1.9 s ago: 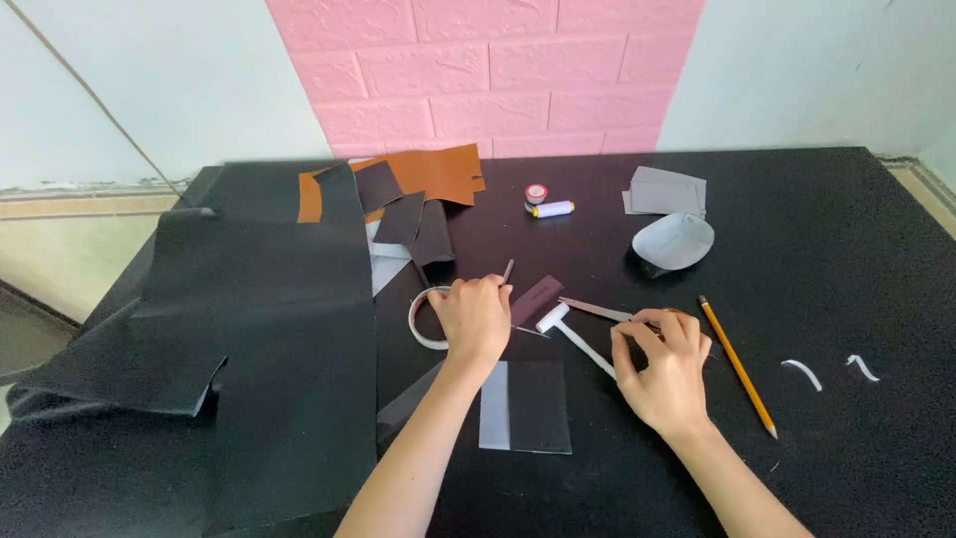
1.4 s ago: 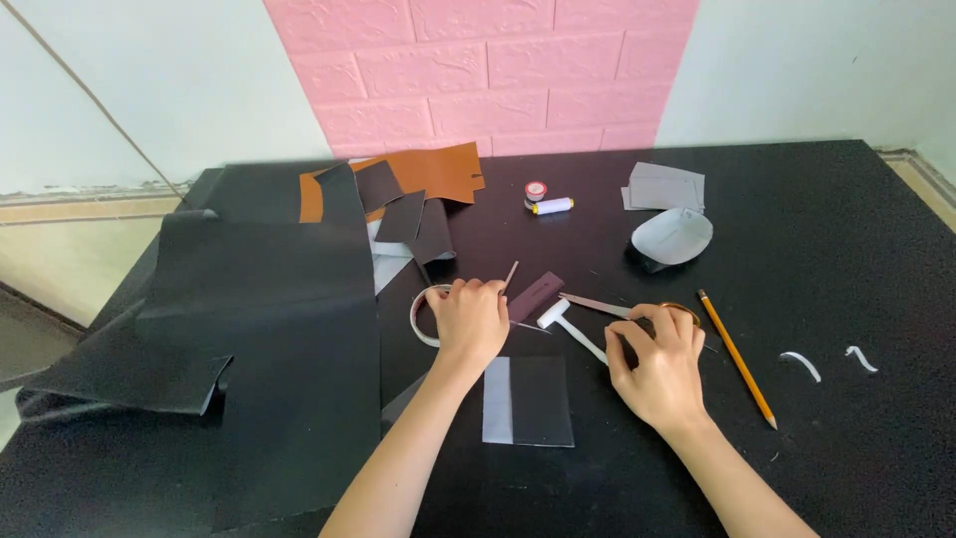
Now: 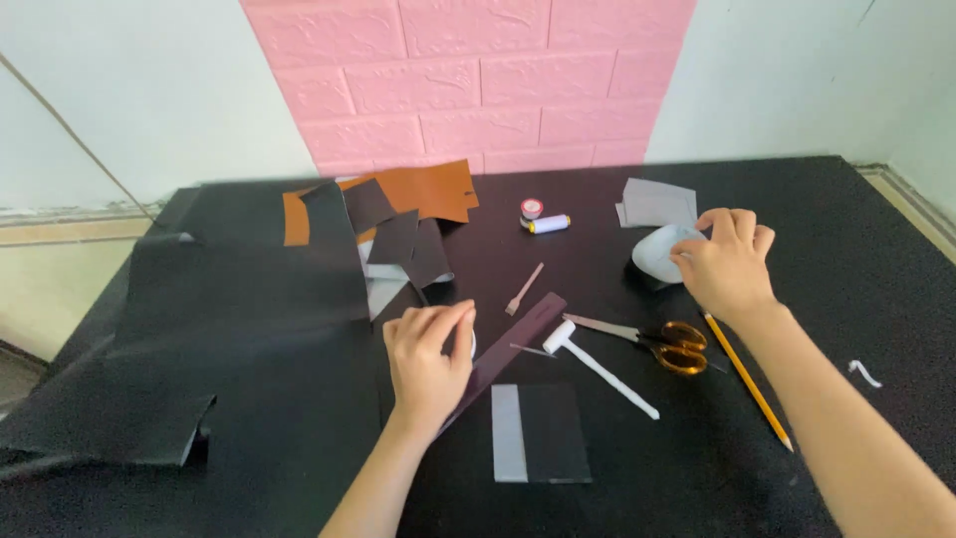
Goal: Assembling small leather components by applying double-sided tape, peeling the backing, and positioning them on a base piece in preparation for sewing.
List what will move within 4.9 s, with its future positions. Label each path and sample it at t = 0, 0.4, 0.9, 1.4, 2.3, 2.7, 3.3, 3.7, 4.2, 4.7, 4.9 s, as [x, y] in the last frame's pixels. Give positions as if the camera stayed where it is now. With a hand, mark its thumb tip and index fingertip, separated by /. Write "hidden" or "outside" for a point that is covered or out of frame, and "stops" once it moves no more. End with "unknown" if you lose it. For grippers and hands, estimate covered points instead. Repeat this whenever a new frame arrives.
black thread spool with red-rimmed end: [532, 211] [532, 211] [532, 211] [532, 211] [532, 211] [549, 258] [554, 392] [569, 391] [581, 370] [606, 356] [608, 356]
sewing needle: hidden hidden hidden [607, 418] hidden hidden [591, 456] stops
left hand: [471, 313]/[475, 306] [494, 336]/[496, 321] [514, 353]/[524, 332] [494, 341]/[512, 328] [512, 409]/[524, 385] [509, 425]/[531, 401] [534, 402]/[531, 347] [539, 383]/[540, 369] [577, 425]/[583, 409] [583, 405]/[572, 361] [600, 401]/[598, 388]
right hand: [682, 258]/[684, 256] [700, 269]/[668, 268] [692, 263]/[673, 256] [603, 408]/[606, 426] [546, 276]/[557, 240] [561, 263]/[552, 253] [593, 360]/[571, 344] [599, 359]/[578, 337] [608, 344]/[589, 325] [629, 343]/[611, 323] [632, 345]/[613, 325]

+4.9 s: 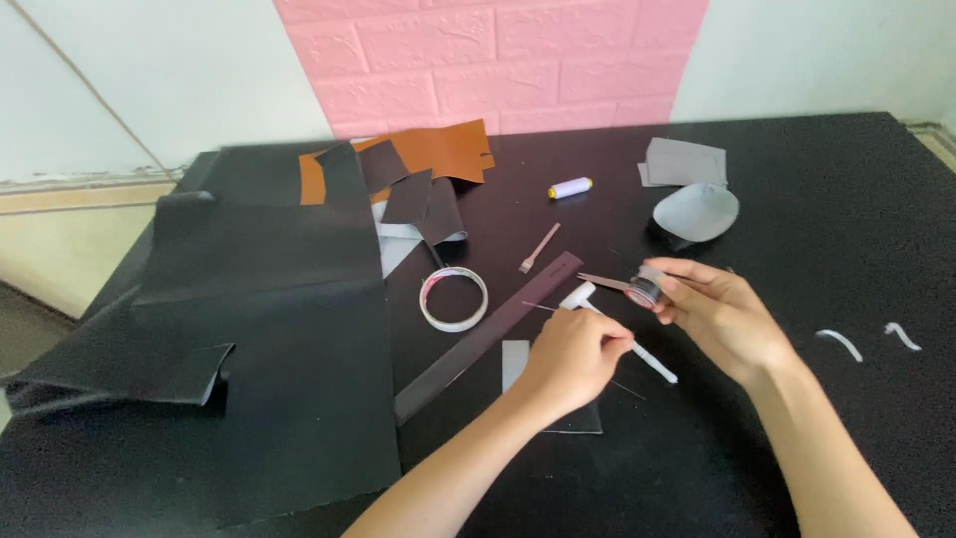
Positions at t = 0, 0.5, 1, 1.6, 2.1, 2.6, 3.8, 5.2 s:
black thread spool with red-rimmed end: [645, 287] [666, 317] hidden hidden hidden [669, 340] [669, 340] hidden
sewing needle: [629, 392] [629, 392] [629, 392] [629, 392] [629, 392] [633, 389] [596, 372] [603, 318]
left hand: [633, 344]/[630, 333] [616, 317]/[620, 311] [632, 334]/[615, 337] [642, 349]/[635, 347] [630, 339]/[634, 331] [619, 382]/[606, 391] [586, 365]/[600, 351] [611, 318]/[612, 286]
right hand: [668, 286]/[647, 268] [657, 317]/[654, 307] [613, 339]/[590, 317] [642, 349]/[628, 331] [637, 348]/[626, 334] [640, 335]/[631, 321] [642, 314]/[630, 311] [614, 309]/[604, 308]

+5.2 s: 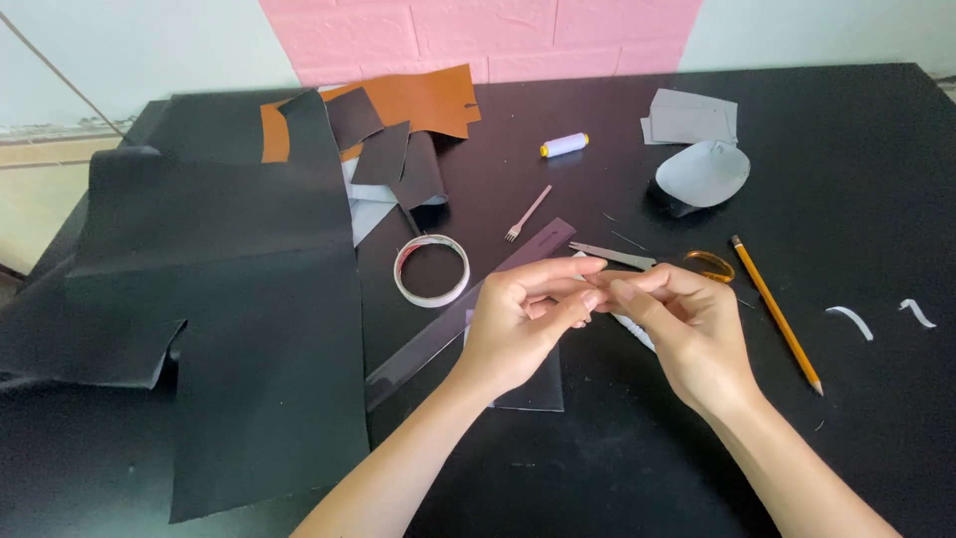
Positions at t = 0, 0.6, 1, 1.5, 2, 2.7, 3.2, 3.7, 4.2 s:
left hand: [601, 300]/[604, 263] [604, 308]/[606, 262] [606, 301]/[608, 272] [604, 299]/[607, 279] stops

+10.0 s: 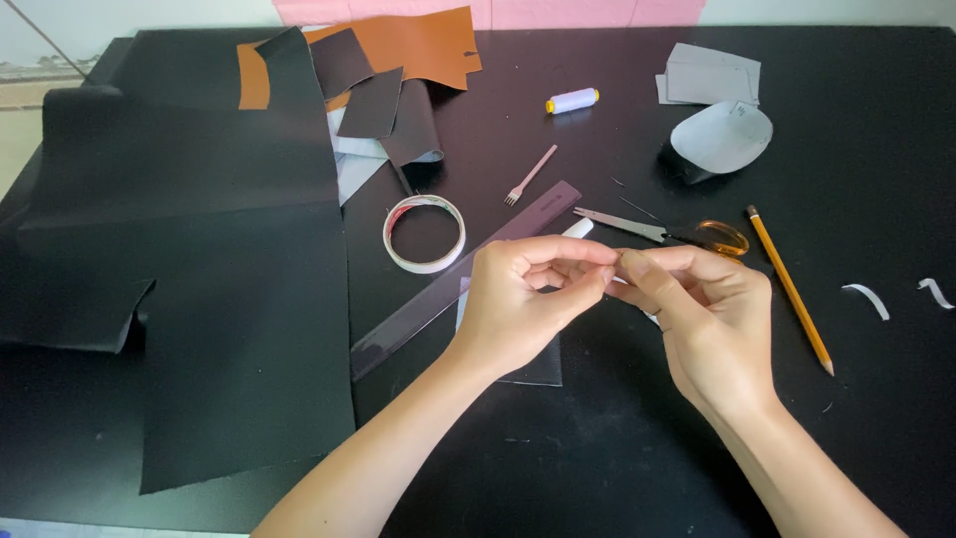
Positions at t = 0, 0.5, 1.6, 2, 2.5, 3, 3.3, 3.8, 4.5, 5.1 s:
sewing needle: [612, 267] [611, 268] [612, 266] [612, 263] [611, 264] [610, 263] [607, 260] [610, 262] [610, 271] [611, 305]
left hand: [612, 278]/[618, 253] [612, 277]/[619, 254] [611, 275]/[617, 251] [611, 272]/[617, 251] [612, 275]/[618, 254] [613, 274]/[620, 251] [613, 271]/[615, 250] [611, 273]/[615, 253] [612, 275]/[619, 263] [594, 293]/[601, 291]
right hand: [624, 256]/[618, 251] [623, 254]/[616, 248] [622, 255]/[615, 247] [622, 254]/[618, 244] [624, 250]/[620, 240] [624, 252]/[615, 241] [628, 250]/[615, 238] [628, 249]/[616, 236] [628, 256]/[617, 246] [721, 202]/[711, 219]

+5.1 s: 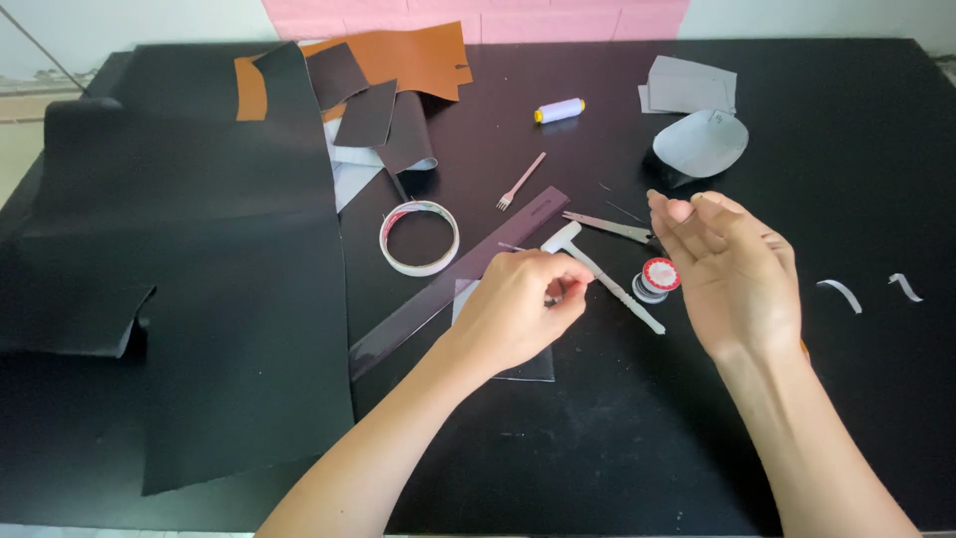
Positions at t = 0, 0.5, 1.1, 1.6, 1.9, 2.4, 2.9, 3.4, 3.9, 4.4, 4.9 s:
black thread spool with red-rimmed end: [656, 279] [656, 279] [650, 281] [677, 256] [692, 244] [780, 253] [749, 260] [646, 257] [609, 273] [636, 251] [645, 258]
sewing needle: [599, 300] [601, 324] [570, 274] hidden hidden hidden hidden hidden [355, 241] stops
left hand: [584, 292]/[590, 290] [606, 299]/[617, 295] [564, 239]/[571, 228] [497, 191]/[503, 179] [470, 179]/[476, 170] [437, 168]/[444, 163] [396, 180]/[396, 178] [421, 178]/[353, 100] [591, 276]/[607, 252] [588, 266]/[592, 265] [579, 275]/[581, 272]
right hand: [699, 203]/[690, 218] [666, 214]/[653, 208] [640, 300]/[625, 273] [640, 274]/[636, 242] [648, 260]/[639, 224] [758, 210]/[767, 181] [737, 234]/[753, 224] [629, 285]/[622, 234] [594, 303]/[600, 252] [610, 277]/[617, 233] [677, 255]/[664, 219]

